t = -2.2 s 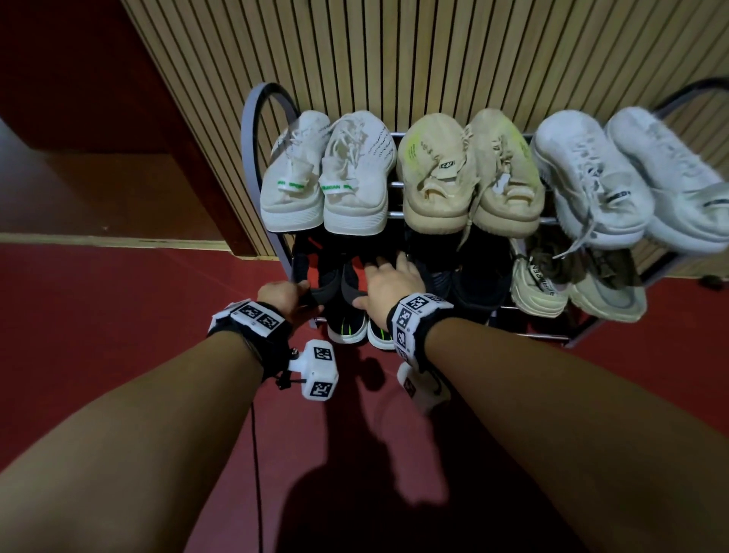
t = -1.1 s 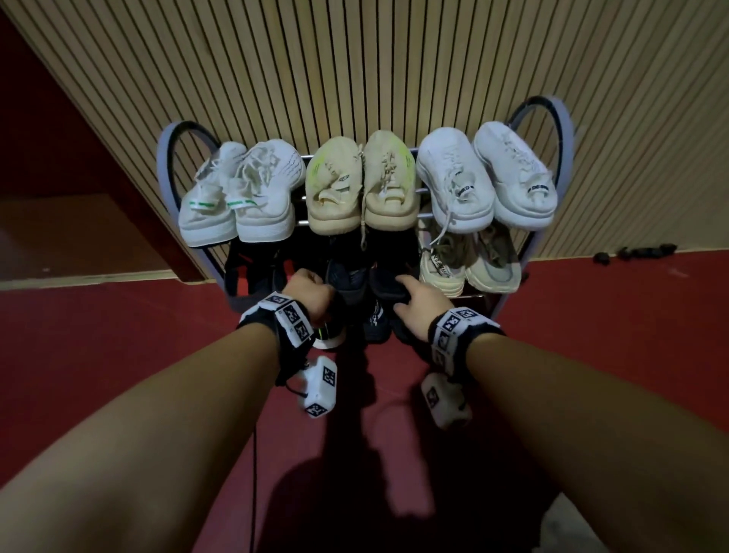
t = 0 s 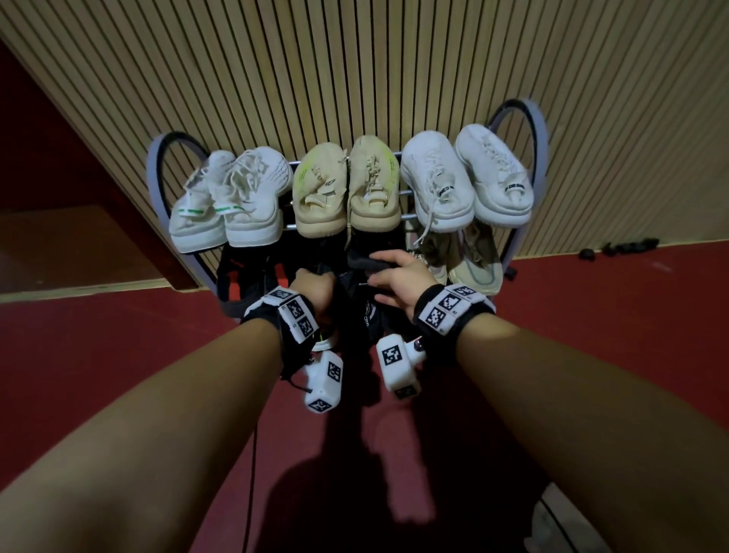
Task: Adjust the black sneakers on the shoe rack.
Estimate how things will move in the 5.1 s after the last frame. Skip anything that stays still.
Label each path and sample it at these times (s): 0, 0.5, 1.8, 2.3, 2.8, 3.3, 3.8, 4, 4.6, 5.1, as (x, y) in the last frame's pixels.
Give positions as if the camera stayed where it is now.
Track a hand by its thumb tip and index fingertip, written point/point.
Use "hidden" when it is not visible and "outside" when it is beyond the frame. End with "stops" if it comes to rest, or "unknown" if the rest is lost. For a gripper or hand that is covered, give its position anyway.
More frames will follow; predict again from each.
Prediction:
dark navy-black sneaker: (371, 260) (341, 297) (350, 347) (319, 312) (305, 275) (289, 270) (306, 262) (327, 259) stops
dark navy-black sneaker: (325, 260) (306, 265) (283, 270) (305, 273) (321, 275) (334, 277) (350, 273) (370, 265) (379, 265) (373, 262)
left hand: (338, 275)/(329, 290) (324, 287)/(339, 281) (296, 309)/(273, 304) (327, 299)/(322, 299) (325, 313)/(302, 271) (314, 281)/(289, 266) (332, 273)/(307, 255) (354, 271)/(325, 255) (360, 287)/(328, 271) (363, 306)/(331, 272)
right hand: (369, 281)/(366, 259) (355, 307)/(340, 287) (374, 352)/(376, 353) (335, 310)/(332, 318) (319, 277)/(318, 284) (338, 283)/(344, 267) (359, 279)/(360, 259) (381, 273)/(381, 255) (390, 267)/(391, 259) (371, 310)/(377, 261)

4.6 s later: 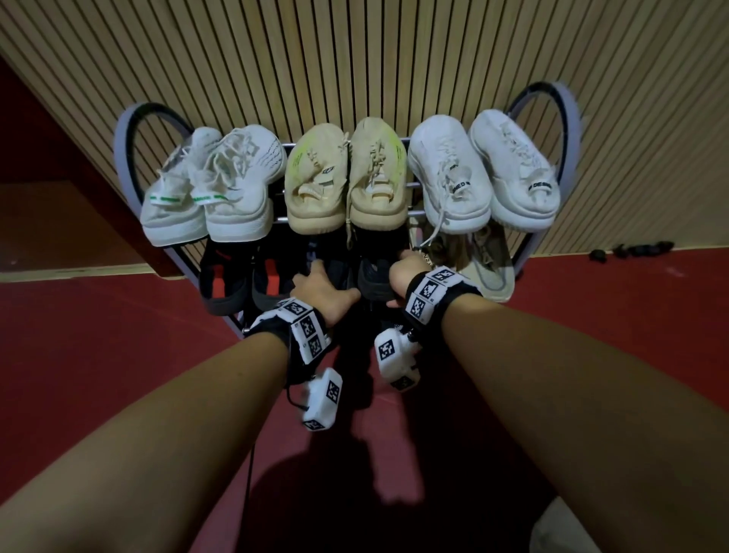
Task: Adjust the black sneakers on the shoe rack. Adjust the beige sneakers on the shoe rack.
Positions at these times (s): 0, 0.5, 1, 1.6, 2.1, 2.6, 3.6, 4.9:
dark navy-black sneaker: (330, 260) (326, 258) (333, 261) (337, 257) (333, 254) (337, 252) (351, 270) (351, 270)
dark navy-black sneaker: (379, 265) (372, 261) (382, 261) (382, 259) (377, 254) (396, 267) (403, 259) (403, 259)
beige chunky sneaker with grey panels: (485, 265) (485, 265) (485, 265) (485, 265) (485, 265) (485, 265) (492, 265) (465, 278)
left hand: (358, 288)/(323, 269) (360, 309)/(326, 270) (358, 285)/(332, 273) (365, 284)/(335, 276) (364, 294)/(338, 277) (371, 286)/(342, 265) (444, 322)/(453, 290) (429, 298)/(430, 285)
right hand: (391, 267)/(393, 258) (368, 314)/(378, 259) (378, 293)/(395, 265) (376, 296)/(386, 260) (374, 298)/(374, 268) (412, 287)/(404, 256) (499, 289)/(493, 295) (444, 317)/(442, 324)

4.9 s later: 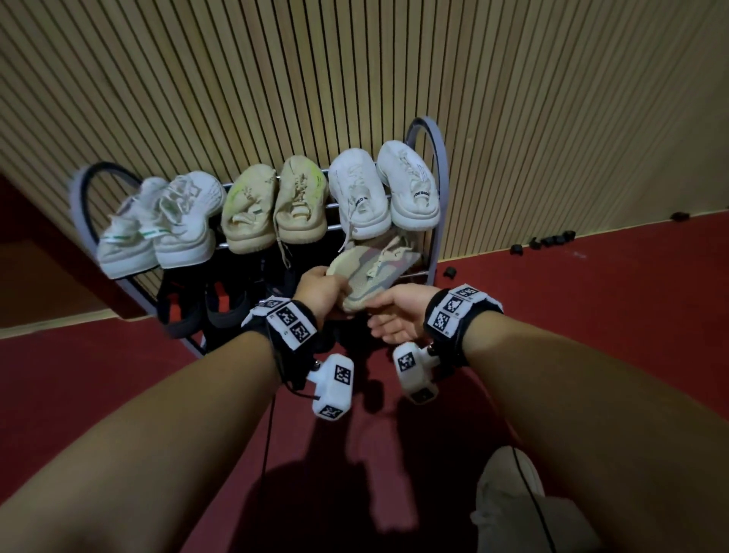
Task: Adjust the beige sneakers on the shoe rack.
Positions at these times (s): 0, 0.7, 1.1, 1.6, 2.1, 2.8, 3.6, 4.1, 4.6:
beige chunky sneaker with grey panels: (374, 271) (350, 322) (372, 305) (399, 284) (423, 269) (406, 256) stops
left hand: (350, 291)/(350, 281) (300, 308)/(293, 307) (322, 270)/(323, 279) (368, 275)/(364, 264) (390, 269)/(376, 265) (377, 284)/(375, 270) (368, 288)/(369, 269) (376, 287)/(379, 273) (374, 281)/(376, 274)
right hand: (364, 305)/(366, 313) (404, 363)/(415, 320) (415, 348)/(430, 308) (409, 310)/(435, 295) (413, 276)/(441, 278) (382, 287)/(398, 255) (391, 282)/(398, 264) (397, 281)/(406, 265) (402, 283)/(404, 266)

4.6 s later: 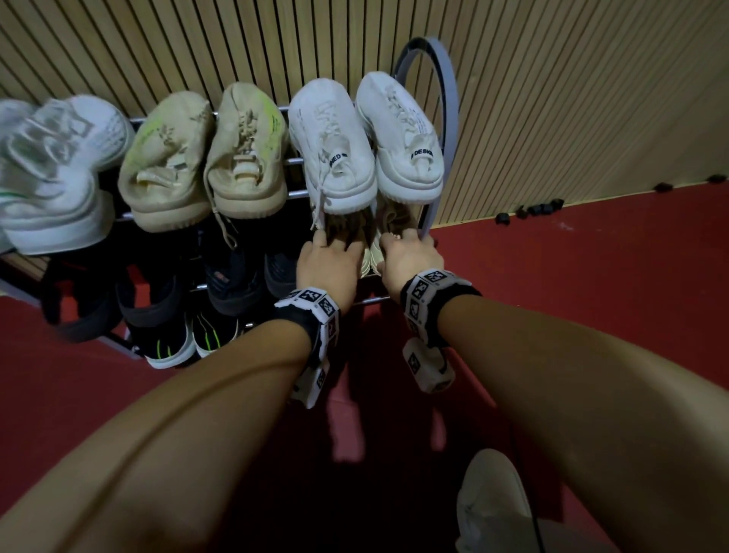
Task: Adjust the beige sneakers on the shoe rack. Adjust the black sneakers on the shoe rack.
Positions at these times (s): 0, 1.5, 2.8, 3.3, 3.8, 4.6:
black sneaker with green stripes: (165, 343) (165, 343) (164, 353) (162, 372) (160, 395) (196, 409)
black sneaker with green stripes: (216, 332) (216, 332) (205, 340) (218, 362) (215, 371) (168, 371)
left hand: (349, 263)/(351, 253) (150, 391)/(148, 375) (159, 368)/(157, 369) unknown
right hand: (384, 266)/(386, 244) (236, 363)/(232, 349) (211, 352)/(218, 357) (246, 404)/(247, 401) (246, 405)/(243, 417) (189, 383)/(192, 390)

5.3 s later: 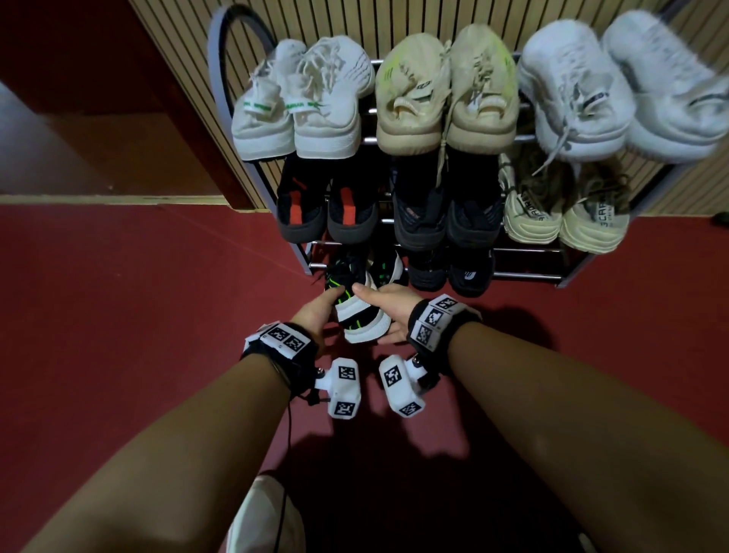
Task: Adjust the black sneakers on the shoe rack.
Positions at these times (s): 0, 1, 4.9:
black sneaker with green stripes: (374, 314) (378, 286) (368, 265)
black sneaker with green stripes: (349, 287) (325, 285) (328, 263)
left hand: (351, 287)/(356, 303) (312, 302)/(305, 288) (425, 272)/(427, 274)
right hand: (347, 281)/(361, 299) (393, 313)/(390, 295) (472, 281)/(473, 285)

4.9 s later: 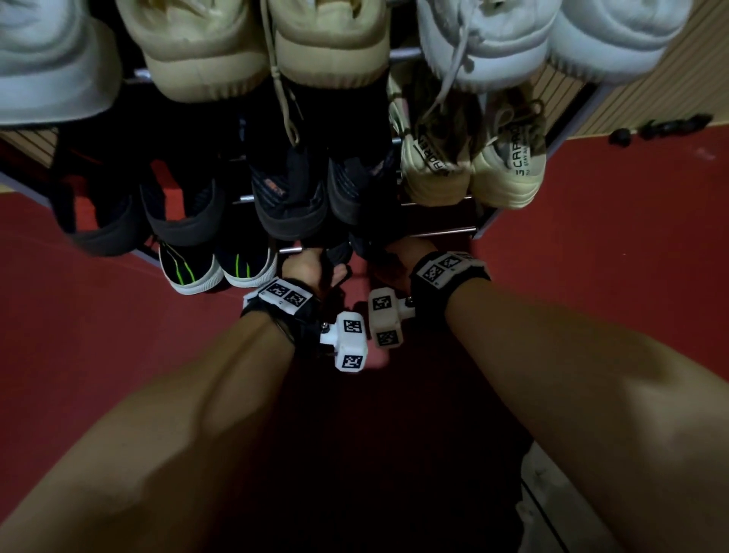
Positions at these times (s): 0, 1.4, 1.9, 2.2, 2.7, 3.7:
black sneaker with white pattern: (376, 245) (335, 440) (355, 382) (336, 350) (310, 317) (283, 260)
black sneaker with white pattern: (330, 257) (319, 260) (319, 260) (319, 260) (330, 256) (347, 250)
left hand: (324, 249)/(328, 251) (264, 371)/(289, 351) (317, 368)/(299, 355) (363, 387)/(322, 320) (339, 359)/(302, 283) (313, 264)/(269, 224)
right hand: (381, 251)/(384, 253) (416, 406)/(374, 365) (372, 373)/(378, 368) (330, 343)/(346, 349) (323, 295)/(334, 316) (329, 240)/(342, 236)

